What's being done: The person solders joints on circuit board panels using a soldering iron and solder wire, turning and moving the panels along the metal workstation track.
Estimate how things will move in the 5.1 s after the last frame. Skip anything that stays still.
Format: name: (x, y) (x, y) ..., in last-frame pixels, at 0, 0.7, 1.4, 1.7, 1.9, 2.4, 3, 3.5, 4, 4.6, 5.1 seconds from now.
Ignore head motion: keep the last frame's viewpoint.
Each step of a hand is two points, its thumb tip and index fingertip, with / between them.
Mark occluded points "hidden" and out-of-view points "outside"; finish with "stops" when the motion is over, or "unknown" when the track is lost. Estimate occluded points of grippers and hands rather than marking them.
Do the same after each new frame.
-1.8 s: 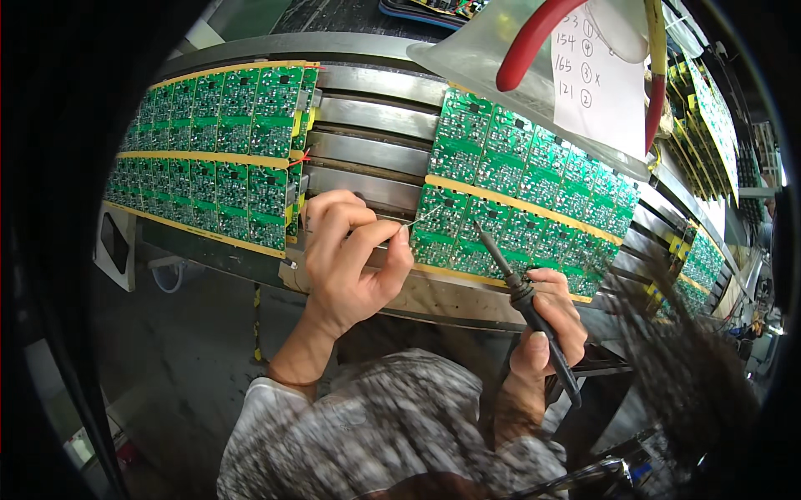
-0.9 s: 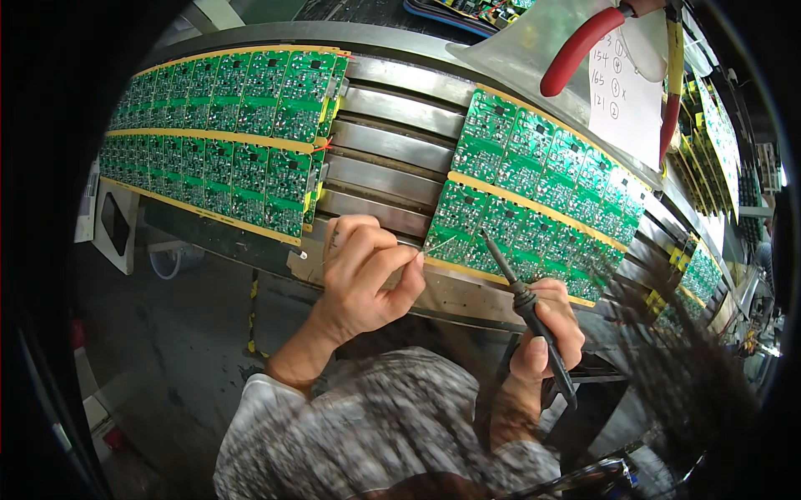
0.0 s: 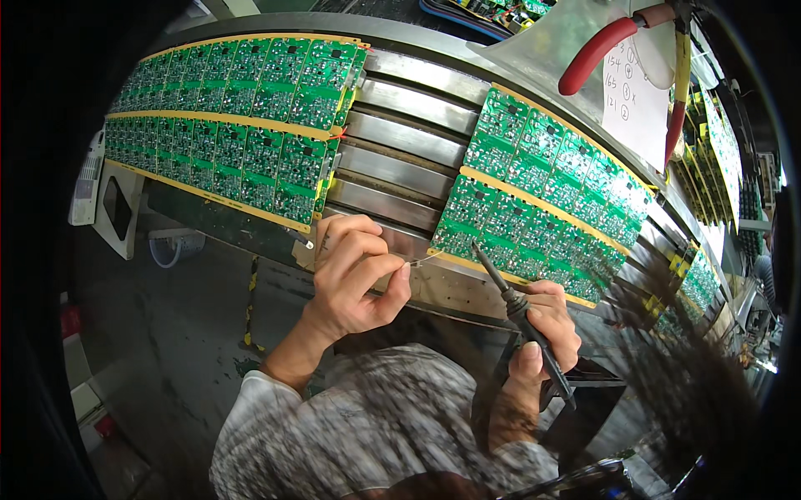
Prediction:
black soldering iron: (523, 320) (554, 310) (582, 284) (591, 274) (593, 267) (596, 260) (621, 282) (642, 297) (610, 294) (597, 265) (582, 271)
thin solder wire: (421, 261) (467, 246) (492, 206) (498, 186) hidden hidden hidden hidden hidden hidden hidden
green circuit board panel: (551, 206) (551, 206) (551, 206) (551, 206) (551, 206) (551, 206) (569, 241) (569, 240) (540, 226) (519, 221) (519, 221)
left hand: (401, 265)/(396, 263) (445, 254)/(442, 247) (456, 222)/(474, 206) (475, 198)/(497, 186) (467, 184)/(483, 177) (472, 177)/(478, 157) (492, 214)/(509, 181) (497, 214)/(509, 192) (469, 191)/(480, 169) (446, 170)/(449, 161) (446, 190)/(448, 182)
right hand: (528, 344)/(527, 312) (557, 345)/(565, 299) (589, 315)/(590, 278) (595, 298)/(597, 266) (596, 288)/(600, 257) (591, 272)/(596, 242) (628, 318)/(626, 276) (645, 329)/(650, 297) (621, 317)/(620, 282) (607, 306)/(602, 266) (584, 297)/(584, 262)

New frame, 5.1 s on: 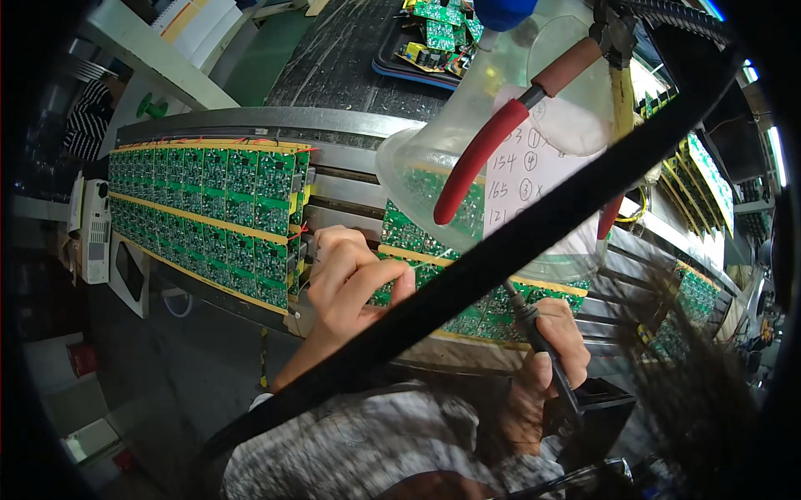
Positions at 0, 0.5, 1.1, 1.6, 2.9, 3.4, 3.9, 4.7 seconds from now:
black soldering iron: (533, 331) (550, 336) (543, 338) (542, 338) (594, 318) (581, 321) (584, 315) (574, 335)
green circuit board panel: (482, 272) (482, 272) (482, 272) (482, 272) (482, 272) (482, 272) (485, 274) (446, 270)
left hand: (399, 269)/(396, 264) (431, 285)/(428, 284) (437, 286)/(435, 285) (445, 277)/(448, 272) (475, 270)/(487, 260) (471, 261)/(479, 255) (465, 275)/(474, 268) (451, 289)/(456, 286)
right hand: (534, 356)/(537, 322) (551, 354)/(557, 324) (540, 354)/(544, 328) (537, 358)/(544, 330) (599, 343)/(602, 308) (577, 340)/(583, 309) (584, 335)/(588, 303) (574, 355)/(581, 322)

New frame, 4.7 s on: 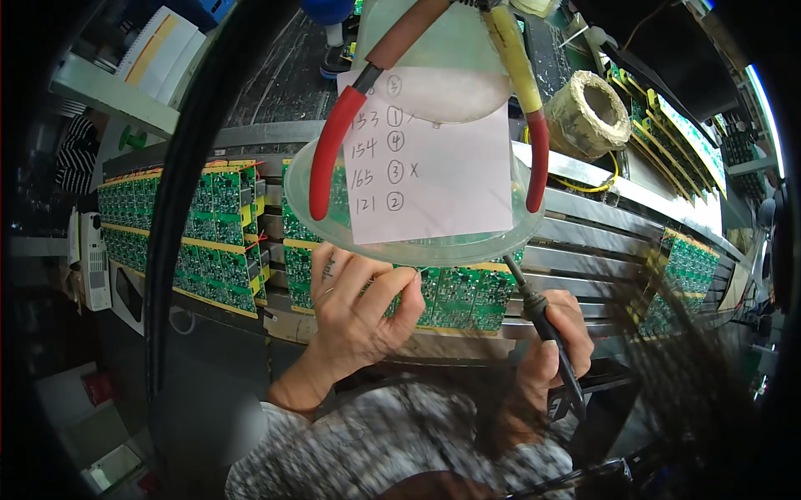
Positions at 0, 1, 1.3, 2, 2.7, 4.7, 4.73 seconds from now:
black soldering iron: (542, 320) (547, 314) (564, 307) (550, 325) (537, 329) (607, 205) (611, 216)
thin solder wire: (423, 269) hidden hidden (469, 266) (473, 259) hidden hidden
left hand: (408, 281)/(410, 278) (432, 260)/(437, 253) (438, 253)/(444, 241) (445, 277)/(450, 272) (451, 276)/(456, 269) (438, 244)/(441, 236) (436, 246)/(441, 239)
right hand: (543, 342)/(550, 305) (547, 333)/(550, 302) (565, 329)/(569, 294) (553, 347)/(555, 317) (528, 350)/(537, 327) (595, 218)/(608, 183) (597, 229)/(610, 195)

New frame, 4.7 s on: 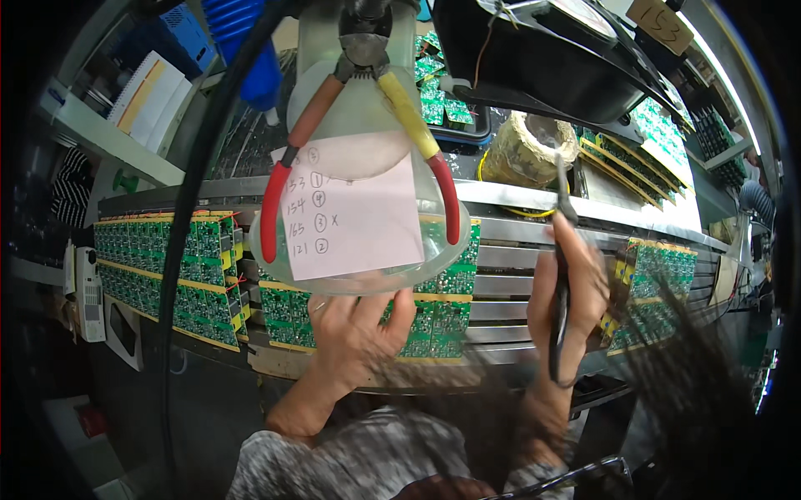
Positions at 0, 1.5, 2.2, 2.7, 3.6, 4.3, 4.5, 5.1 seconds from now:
black soldering iron: (563, 235) (686, 370) (695, 269) (677, 324) (536, 344) (558, 369) (524, 381) (519, 378)
thin solder wire: hidden (388, 297) (381, 293) (402, 301) (418, 325) (431, 325) (437, 323) (438, 326)
green circuit board panel: (372, 294) (674, 305) (671, 128) stops
green circuit board panel: (655, 295) (655, 295) (655, 295) (649, 296) (395, 301) (365, 300) stops
left hand: (395, 282)/(396, 275) (375, 305)/(370, 305) (364, 300)/(358, 297) (379, 312)/(377, 307) (382, 340)/(384, 341) (403, 339)/(400, 338) (409, 336)/(407, 335) (409, 341)/(407, 335)
right hand: (551, 251)/(558, 215) (634, 353)/(687, 357) (687, 241)/(710, 249) (676, 301)/(683, 306) (472, 369)/(515, 351) (550, 405)/(569, 356) (518, 408)/(530, 375) (515, 403)/(524, 371)

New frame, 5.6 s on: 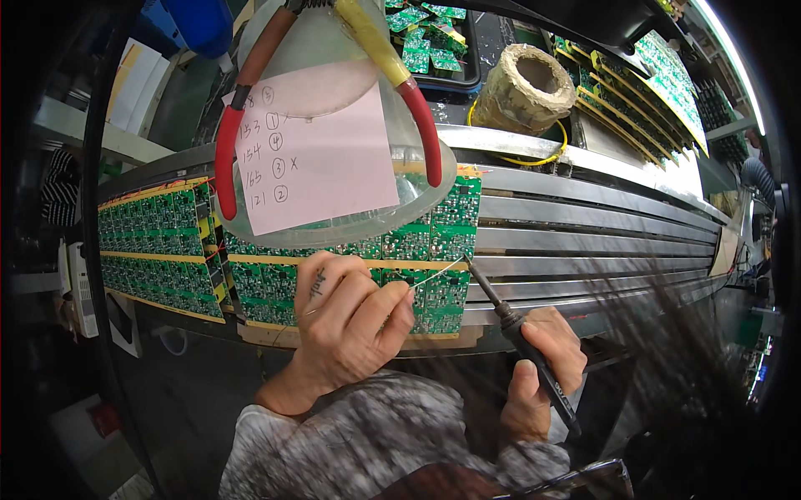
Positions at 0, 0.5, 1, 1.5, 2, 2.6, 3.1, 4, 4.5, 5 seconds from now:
black soldering iron: (517, 335) (514, 339) (541, 306) (534, 305) (561, 279) (542, 287) (538, 286) (507, 294) (475, 283) (468, 285)
thin solder wire: (429, 278) (422, 264) (423, 233) (465, 327) (504, 420) (465, 418) (470, 408) hidden hidden hidden
left hand: (400, 294)/(399, 290) (373, 288)/(379, 276) (393, 252)/(397, 241) (370, 266)/(369, 257) (442, 419)/(443, 416) (407, 414)/(411, 396) (410, 345)/(404, 361) (372, 245)/(373, 223) (348, 244)/(341, 239) (333, 240)/(328, 227)
right hand: (514, 363)/(525, 325) (501, 368)/(516, 331) (540, 339)/(548, 293) (538, 344)/(544, 291) (577, 339)/(583, 285) (558, 340)/(559, 282) (546, 320)/(549, 267) (502, 317)/(512, 275) (464, 299)/(473, 260) (463, 311)/(471, 267)

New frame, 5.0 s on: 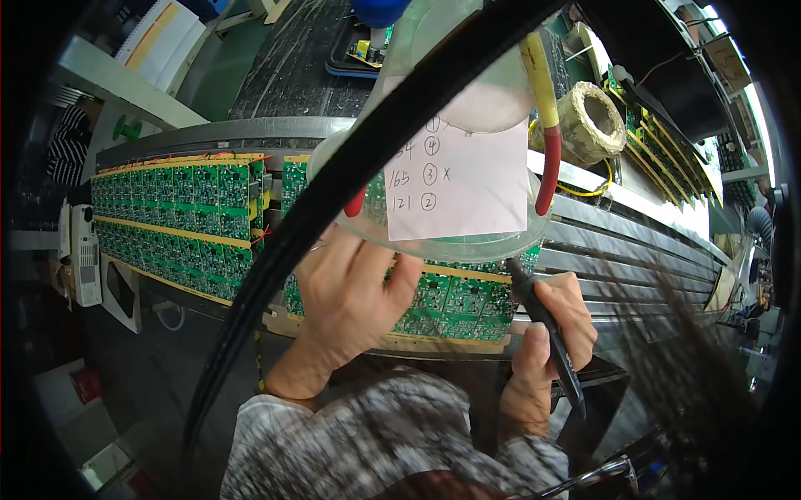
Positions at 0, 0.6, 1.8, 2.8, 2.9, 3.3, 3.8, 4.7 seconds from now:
black soldering iron: (532, 300) (499, 299) (459, 301) (529, 335) (540, 339) (556, 344) (562, 337) (594, 334)
green circuit board panel: (413, 265) (413, 265) (413, 265) (413, 265) (413, 265) (413, 265) (409, 266) (453, 273)
left hand: (404, 243)/(404, 230) (382, 239)/(378, 230) (353, 223)/(349, 214) (372, 253)/(370, 251) (395, 266)/(413, 251) (371, 267)/(372, 264) (330, 256)/(325, 254) (401, 272)/(409, 264)
right hand: (526, 323)/(535, 285) (485, 308)/(498, 270) (434, 306)/(448, 263) (522, 378)/(542, 326) (538, 382)/(554, 331) (558, 379)/(567, 340) (569, 376)/(574, 330) (601, 369)/(605, 329)

